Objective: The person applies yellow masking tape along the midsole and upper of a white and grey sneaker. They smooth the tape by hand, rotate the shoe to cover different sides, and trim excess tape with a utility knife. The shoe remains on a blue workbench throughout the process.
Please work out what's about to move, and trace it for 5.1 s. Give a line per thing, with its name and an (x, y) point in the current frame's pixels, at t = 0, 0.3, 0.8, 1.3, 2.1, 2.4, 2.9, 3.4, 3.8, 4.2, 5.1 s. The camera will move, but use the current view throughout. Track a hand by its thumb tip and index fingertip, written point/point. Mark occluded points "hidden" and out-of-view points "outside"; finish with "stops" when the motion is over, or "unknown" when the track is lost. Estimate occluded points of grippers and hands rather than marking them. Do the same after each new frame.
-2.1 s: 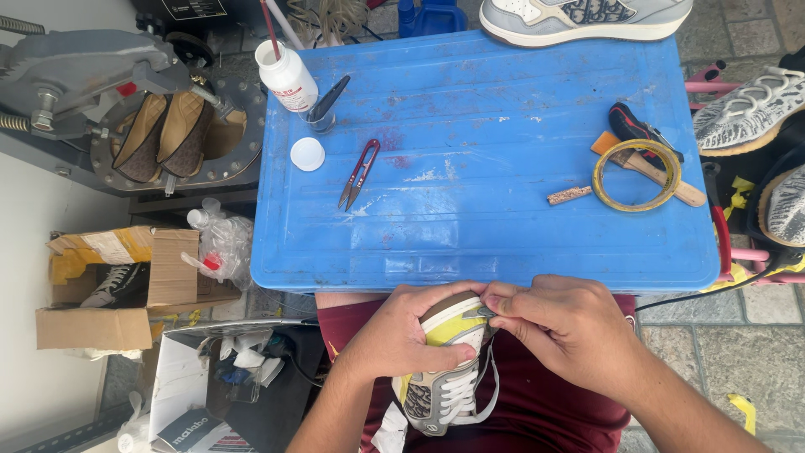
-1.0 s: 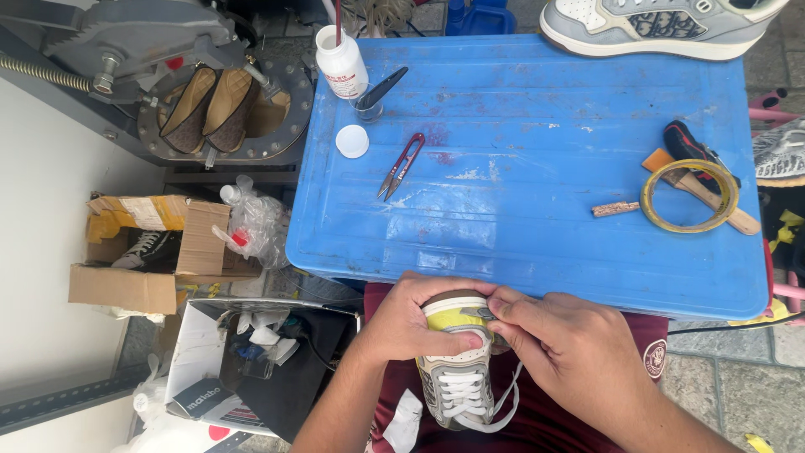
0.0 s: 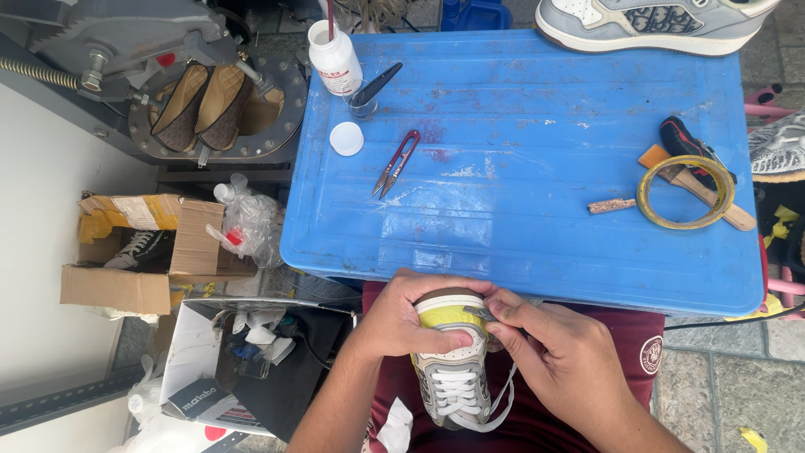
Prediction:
white and grey sneaker with yellow tape: (450, 360) (452, 354) (446, 351) (447, 352) (449, 352) (449, 351) (448, 349) (462, 335) stops
slim utility knife: (485, 315) (485, 308) (468, 304) (471, 307) (478, 311) (479, 311) (479, 313) (477, 296) (472, 289) (461, 278) (470, 286)
left hand: (470, 342)/(487, 287) (466, 329)/(482, 278) (451, 322)/(470, 276) (450, 324)/(470, 278) (453, 325)/(472, 279) (455, 323)/(473, 278) (451, 323)/(471, 278) (452, 304)/(467, 260) (471, 306)/(466, 255) (456, 289)/(454, 246) (455, 286)/(455, 250)
right hand: (498, 329)/(500, 310) (491, 319)/(494, 294) (476, 323)/(480, 301) (476, 325)/(484, 305) (481, 325)/(488, 310) (483, 325)/(490, 312) (482, 326)/(488, 311) (479, 313)/(486, 290) (476, 305)/(480, 287) (467, 298)/(469, 274) (475, 305)/(479, 285)

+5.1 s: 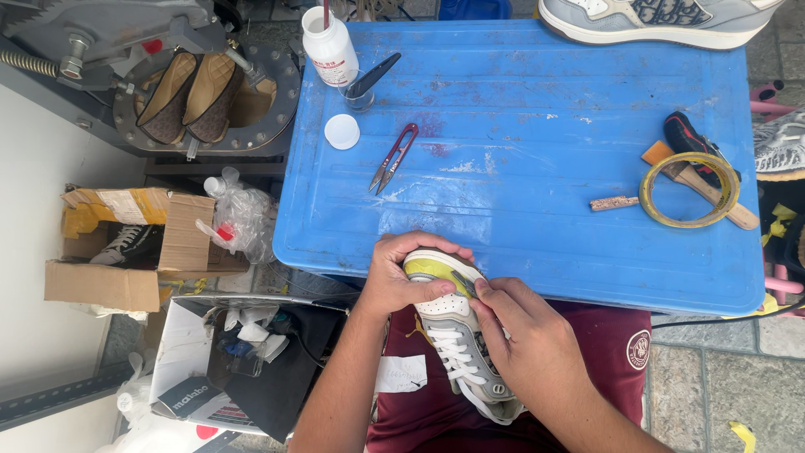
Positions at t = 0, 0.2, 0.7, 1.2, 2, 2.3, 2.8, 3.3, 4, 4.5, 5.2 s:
white and grey sneaker with yellow tape: (458, 332) (459, 332) (457, 332) (456, 331) (492, 238) (507, 250) (515, 258) (517, 259) (524, 261) stops
slim utility knife: (469, 287) (471, 287) (478, 296) (481, 302) (503, 215) (502, 239) (494, 254) (506, 253) (522, 259) (521, 264) (520, 272)
left hand: (454, 286)/(453, 249) (454, 286)/(453, 249) (451, 285)/(451, 250) (449, 284)/(448, 249) (427, 213)/(415, 196) (464, 261)/(451, 207) (473, 286)/(467, 218) (470, 286)/(465, 221) (468, 290)/(463, 225) (471, 281)/(461, 230) (506, 298)/(490, 232)
right hand: (475, 306)/(478, 285) (477, 307)/(480, 287) (482, 314)/(484, 297) (486, 319)/(489, 302) (512, 233)/(511, 210) (513, 257)/(513, 232) (505, 269)/(504, 247) (516, 271)/(519, 252) (536, 279)/(535, 257) (535, 284)/(535, 262) (533, 295)/(532, 271)

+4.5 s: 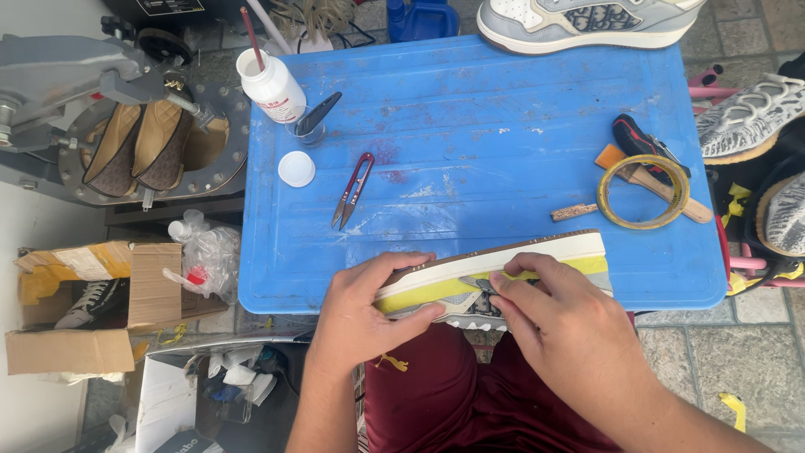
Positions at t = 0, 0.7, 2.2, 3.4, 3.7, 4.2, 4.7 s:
white and grey sneaker with yellow tape: (491, 279) (494, 284) (497, 290) (501, 293) stops
slim utility knife: (485, 286) (486, 294) (505, 303) (507, 306) stops
left hand: (441, 309)/(425, 258) (475, 322)/(452, 257) (477, 333)/(453, 268) (490, 322)/(470, 270) stops
right hand: (501, 305)/(499, 282) (501, 316)/(497, 291) (522, 324)/(521, 301) (524, 324)/(521, 302) (526, 331)/(521, 304) stops

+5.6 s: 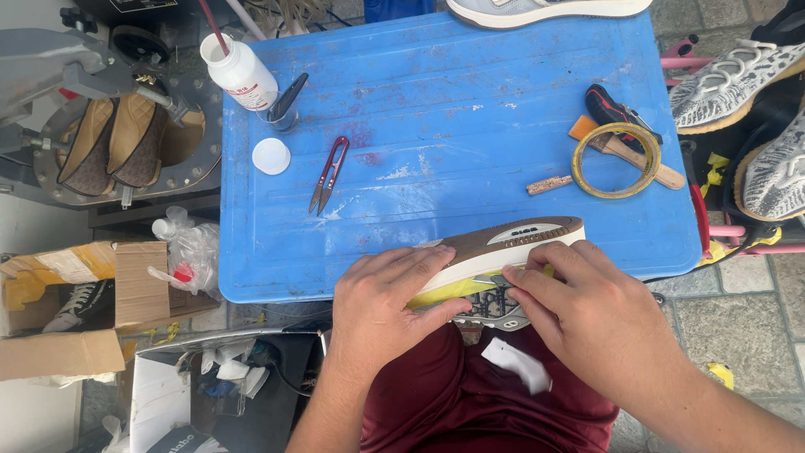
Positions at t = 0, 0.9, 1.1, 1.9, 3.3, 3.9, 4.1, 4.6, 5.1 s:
slim utility knife: (499, 281) (507, 279) (508, 278) (525, 276) (523, 274) (534, 273) (536, 271) (548, 270) (581, 273)
left hand: (470, 304)/(447, 251) (469, 306)/(446, 252) (466, 305)/(444, 252) (467, 303)/(445, 250) (467, 301)/(447, 250) (467, 301)/(447, 250) (466, 301)/(446, 251) (467, 300)/(447, 249) (463, 284)/(447, 240)
right hand: (517, 300)/(510, 274) (526, 299)/(519, 272) (523, 297)/(518, 272) (540, 294)/(534, 267) (539, 293)/(537, 273) (545, 292)/(547, 267) (550, 291)/(552, 268) (562, 291)/(564, 264) (599, 294)/(598, 264)

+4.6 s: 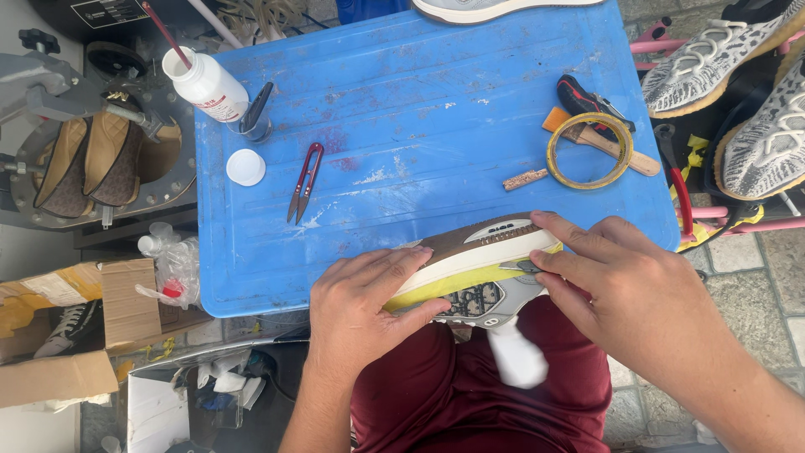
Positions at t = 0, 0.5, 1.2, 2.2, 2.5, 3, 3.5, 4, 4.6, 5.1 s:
white and grey sneaker with yellow tape: (463, 271) (468, 269) (457, 273) (463, 274) (463, 273) (465, 275) (450, 321) (470, 330) (480, 331) (456, 327)
slim utility knife: (525, 267) (557, 267) (532, 260) (549, 261) (557, 261) (567, 261) (537, 312) (485, 322) (496, 316) (472, 317)
left hand: (446, 301)/(423, 251) (440, 286)/(422, 242) (525, 317)/(508, 214) (528, 316)/(510, 215) (529, 314)/(511, 217) (530, 328)/(514, 216) (500, 351)/(487, 275) (495, 361)/(447, 283) (497, 363)/(456, 286) (466, 359)/(426, 289)
right hand: (540, 287)/(540, 260) (576, 288)/(573, 258) (549, 279)/(543, 255) (564, 281)/(566, 258) (572, 276)/(571, 254) (579, 275)/(574, 247) (567, 327)/(550, 300) (519, 351)/(493, 314) (522, 337)/(509, 307) (502, 340)/(483, 311)

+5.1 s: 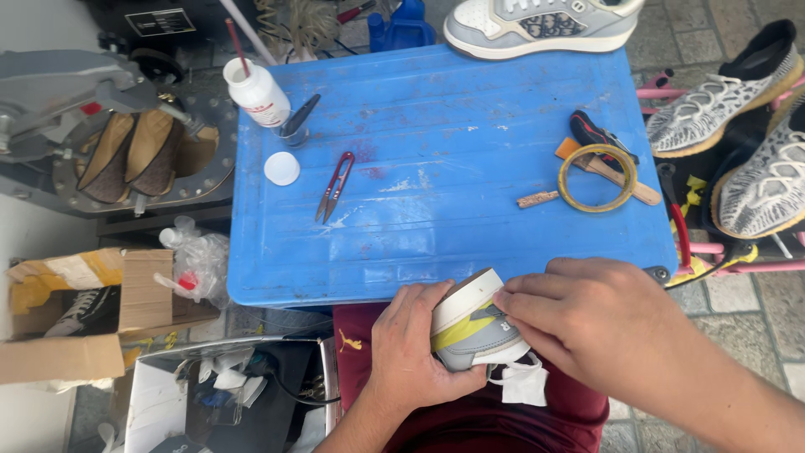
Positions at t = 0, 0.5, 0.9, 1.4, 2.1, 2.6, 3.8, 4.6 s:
white and grey sneaker with yellow tape: (473, 323) (462, 328) (461, 332) (457, 338) (451, 350) (446, 352) (391, 343) (376, 332)
slim utility knife: (492, 311) (476, 314) (484, 316) (480, 321) (479, 333) (482, 332) (419, 327) (399, 315)
left hand: (479, 357)/(448, 284) (468, 363)/(447, 280) (466, 368)/(446, 285) (470, 385)/(445, 284) (459, 385)/(446, 297) (463, 385)/(444, 299) (406, 364)/(384, 292) (398, 361)/(372, 279)
right hand: (519, 334)/(503, 306) (500, 333)/(487, 306) (507, 329)/(491, 305) (502, 331)/(486, 309) (502, 345)/(486, 323) (500, 344)/(484, 321) (435, 340)/(424, 315) (413, 329)/(404, 306)

